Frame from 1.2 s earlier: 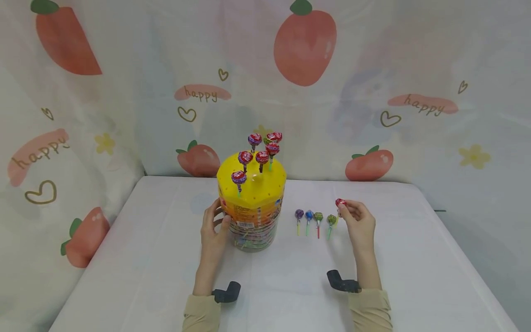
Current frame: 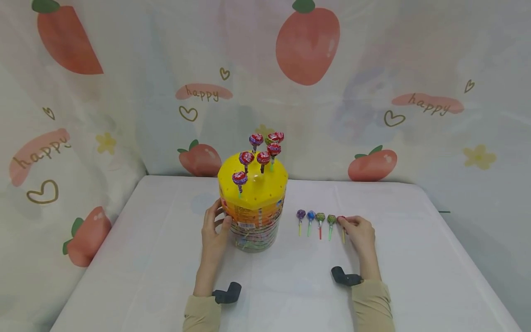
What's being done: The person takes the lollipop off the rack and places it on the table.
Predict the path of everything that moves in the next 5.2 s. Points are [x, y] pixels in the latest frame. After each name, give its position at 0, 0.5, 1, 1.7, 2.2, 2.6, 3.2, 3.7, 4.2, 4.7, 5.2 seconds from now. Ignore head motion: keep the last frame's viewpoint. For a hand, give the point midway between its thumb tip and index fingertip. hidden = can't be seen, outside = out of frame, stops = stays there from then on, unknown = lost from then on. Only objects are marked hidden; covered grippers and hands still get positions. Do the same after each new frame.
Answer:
dark pink lollipop with green stick: [274, 150] [274, 150] [274, 150] [274, 150] [274, 150] [274, 150] [274, 150] [273, 149] [273, 149] [279, 145] [299, 158]
right hand: [351, 219] [353, 218] [357, 215] [344, 199] [329, 181] [314, 169] [293, 151] [284, 150] [285, 150] [290, 146] [309, 158]

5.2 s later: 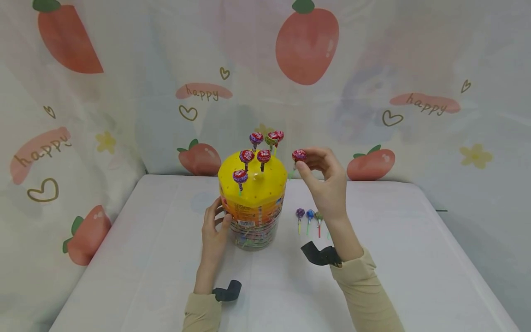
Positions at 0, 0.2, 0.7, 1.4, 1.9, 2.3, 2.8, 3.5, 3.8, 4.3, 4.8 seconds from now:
dark pink lollipop with green stick: [299, 157] [307, 163] [314, 184] [327, 198] [341, 202] [348, 209] [353, 215] [351, 219] stops
right hand: [309, 157] [316, 165] [324, 184] [337, 198] [351, 202] [359, 207] [363, 212] [361, 216] [360, 217] [363, 218] [364, 209]

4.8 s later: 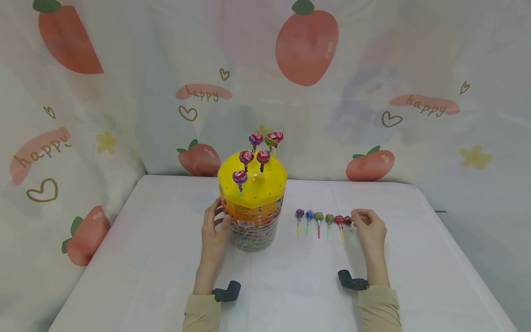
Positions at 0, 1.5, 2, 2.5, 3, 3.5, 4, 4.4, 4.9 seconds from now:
red-brown lollipop with yellow stick: [263, 159] [263, 159] [263, 159] [263, 159] [261, 157] [271, 159] [280, 160] [293, 180] [301, 199]
right hand: [363, 210] [314, 181] [294, 168] [276, 160] [272, 160] unknown

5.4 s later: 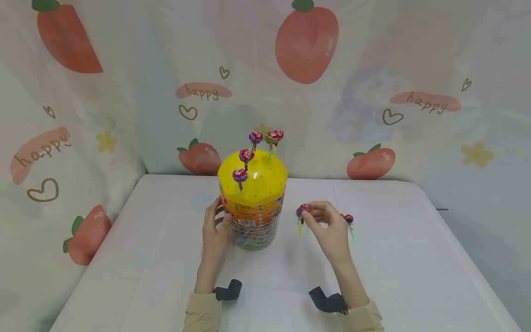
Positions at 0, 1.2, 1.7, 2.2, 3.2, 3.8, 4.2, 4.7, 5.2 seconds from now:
red-brown lollipop with yellow stick: [304, 210] [303, 230] [300, 236] stops
right hand: [314, 209] [313, 228] [310, 234] [311, 235] [313, 230] [308, 217] [301, 205] [299, 191] [286, 181]

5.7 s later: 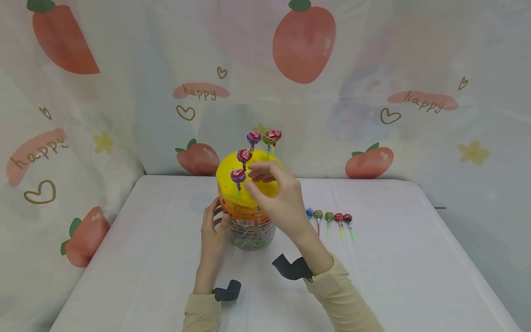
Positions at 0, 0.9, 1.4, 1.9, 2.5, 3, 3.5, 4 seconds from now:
purple lollipop with green stick: [238, 177] [236, 177] [236, 174] [252, 176] [286, 193] [295, 207] [303, 214] [311, 219]
right hand: [258, 177] [247, 178] [247, 175] [263, 176] [296, 193] [305, 207] [311, 214] [319, 218]

